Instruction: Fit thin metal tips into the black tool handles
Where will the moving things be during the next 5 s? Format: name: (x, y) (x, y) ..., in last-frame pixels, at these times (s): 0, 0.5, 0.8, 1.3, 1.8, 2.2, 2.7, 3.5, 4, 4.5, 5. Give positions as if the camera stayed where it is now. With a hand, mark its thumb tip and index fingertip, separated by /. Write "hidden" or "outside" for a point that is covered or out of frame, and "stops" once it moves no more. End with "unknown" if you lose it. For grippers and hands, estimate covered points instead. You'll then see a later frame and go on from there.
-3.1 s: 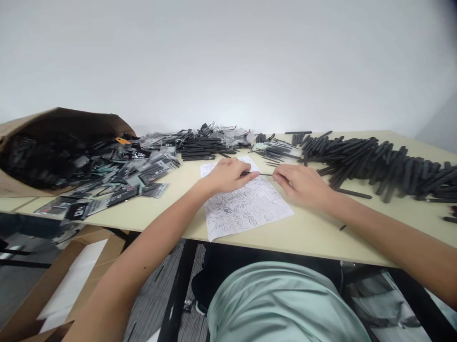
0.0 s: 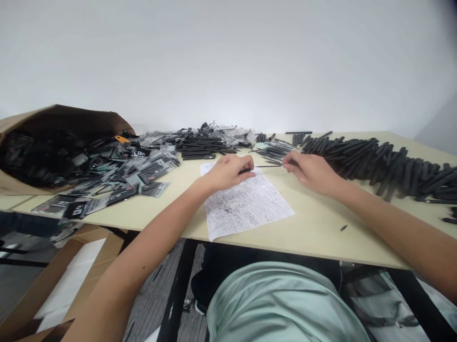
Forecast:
black pen-shaped handle: (245, 170) (247, 172) (247, 173) (247, 173) (251, 175) (253, 175) (249, 170) (254, 173) (267, 176) (267, 175) (263, 178)
thin metal-tipped insert: (269, 166) (268, 169) (268, 170) (265, 175) (264, 176) (264, 175) hidden hidden hidden hidden hidden
left hand: (255, 175)/(251, 171) (256, 176)/(252, 172) (255, 178)/(252, 176) (254, 177)/(253, 174) (262, 180)/(257, 179) (261, 178)/(255, 179) (256, 171)/(252, 172) (261, 175)/(255, 179) (262, 179)/(266, 173) (264, 179)/(258, 177) (263, 182)/(260, 178)
right hand: (287, 165)/(285, 165) (285, 167)/(283, 168) (284, 168)/(282, 169) (281, 174)/(277, 177) (275, 177)/(271, 179) (275, 178)/(271, 174) (284, 171)/(275, 164) (277, 178)/(274, 172) (274, 181)/(273, 175) (274, 180)/(271, 177) (274, 180)/(271, 183)

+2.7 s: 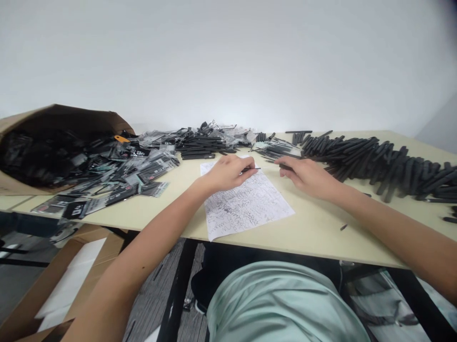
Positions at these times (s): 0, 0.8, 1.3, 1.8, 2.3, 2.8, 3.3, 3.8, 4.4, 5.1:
black pen-shaped handle: (249, 169) (254, 173) (267, 176) (267, 175) (263, 177) (270, 171) (266, 163) (266, 165) (266, 166) (265, 160)
left hand: (256, 171)/(252, 172) (261, 175)/(255, 179) (262, 179)/(266, 173) (264, 179)/(258, 176) (263, 182)/(260, 178) (262, 174)/(258, 171) (258, 169)/(255, 165) (259, 168)/(255, 165) (258, 169)/(254, 166) (256, 163)/(252, 161)
right hand: (284, 171)/(275, 163) (277, 177)/(274, 171) (274, 181)/(273, 175) (274, 179)/(271, 176) (274, 180)/(271, 182) (275, 178)/(272, 163) (285, 163)/(281, 165) (285, 161)/(281, 174) (285, 163)/(289, 181) (287, 161)/(282, 159)

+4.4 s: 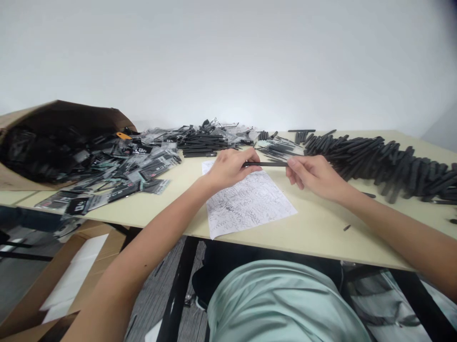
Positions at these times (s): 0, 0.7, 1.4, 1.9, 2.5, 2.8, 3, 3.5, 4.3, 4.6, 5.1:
black pen-shaped handle: (269, 164) (267, 159) (268, 160) (270, 165) (269, 162) (270, 164) (270, 166) (269, 168) (270, 178) stops
left hand: (260, 167)/(257, 164) (259, 162)/(254, 159) (261, 164)/(255, 163) (263, 169)/(258, 165) (262, 167)/(258, 164) (262, 169)/(257, 166) (261, 169)/(258, 166) (263, 171)/(258, 169) (267, 179)/(256, 183) stops
right hand: (288, 162)/(291, 180) (291, 160)/(286, 158) (287, 162)/(284, 158) (290, 160)/(293, 182) (288, 162)/(287, 163) (290, 161)/(293, 179) (289, 161)/(299, 184) (283, 165)/(299, 192) (276, 176)/(283, 192) (276, 177)/(283, 193) (278, 173)/(283, 188)

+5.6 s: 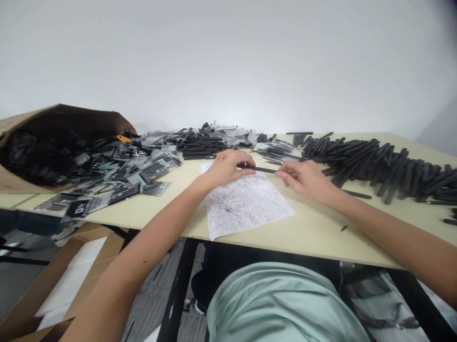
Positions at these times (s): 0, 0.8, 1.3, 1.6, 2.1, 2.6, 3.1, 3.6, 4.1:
black pen-shaped handle: (263, 169) (358, 132) (349, 144) (345, 147) (340, 145) hidden hidden hidden hidden
black pen-shaped handle: (199, 158) (198, 157) (200, 157) (202, 157) (218, 146) (267, 173) (269, 173) (267, 178) (266, 180)
left hand: (256, 172)/(254, 169) (205, 161)/(210, 156) (209, 162)/(213, 159) (211, 162)/(215, 160) (223, 150)/(223, 148) (262, 161)/(252, 154) (269, 180)/(259, 174) (267, 183)/(265, 180) (269, 187)/(263, 183)
right hand: (278, 174)/(279, 179) (360, 131)/(358, 128) (348, 149)/(352, 145) (341, 154)/(347, 150) (337, 147)/(343, 143) (277, 172)/(277, 171) (275, 178)/(269, 179) (273, 181)/(267, 179) (271, 185)/(270, 185)

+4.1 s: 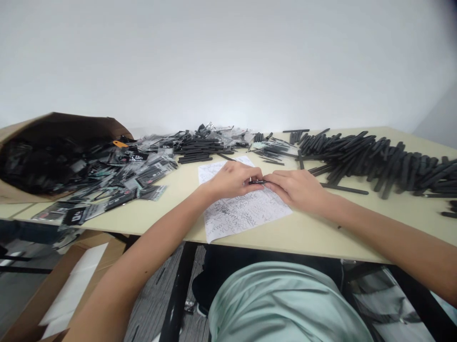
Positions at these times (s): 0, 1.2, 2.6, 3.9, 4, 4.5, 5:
left hand: (264, 187)/(259, 183) (261, 182)/(264, 175) (261, 175)/(253, 183) (261, 178)/(250, 183) (261, 177)/(249, 184) (263, 180)/(257, 179) (262, 178)/(251, 183)

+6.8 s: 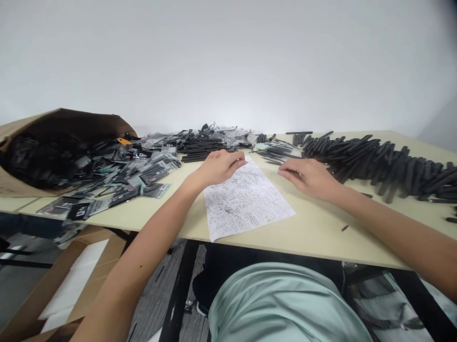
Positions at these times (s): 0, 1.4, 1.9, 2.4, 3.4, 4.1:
black pen-shaped handle: (239, 161) (238, 168) (239, 170) (235, 156) (239, 160) (239, 164)
thin metal-tipped insert: (273, 163) (273, 163) (280, 166) (278, 165) (268, 161) (264, 166)
left hand: (244, 161)/(242, 165) (245, 169)/(241, 173) (246, 171)/(241, 174) (246, 154)/(248, 154) (251, 159)/(253, 160) (249, 164)/(251, 165)
right hand: (282, 172)/(279, 174) (297, 166)/(296, 168) (302, 166)/(299, 171) (294, 163)/(288, 160) (290, 167)/(283, 167) (284, 169)/(280, 171)

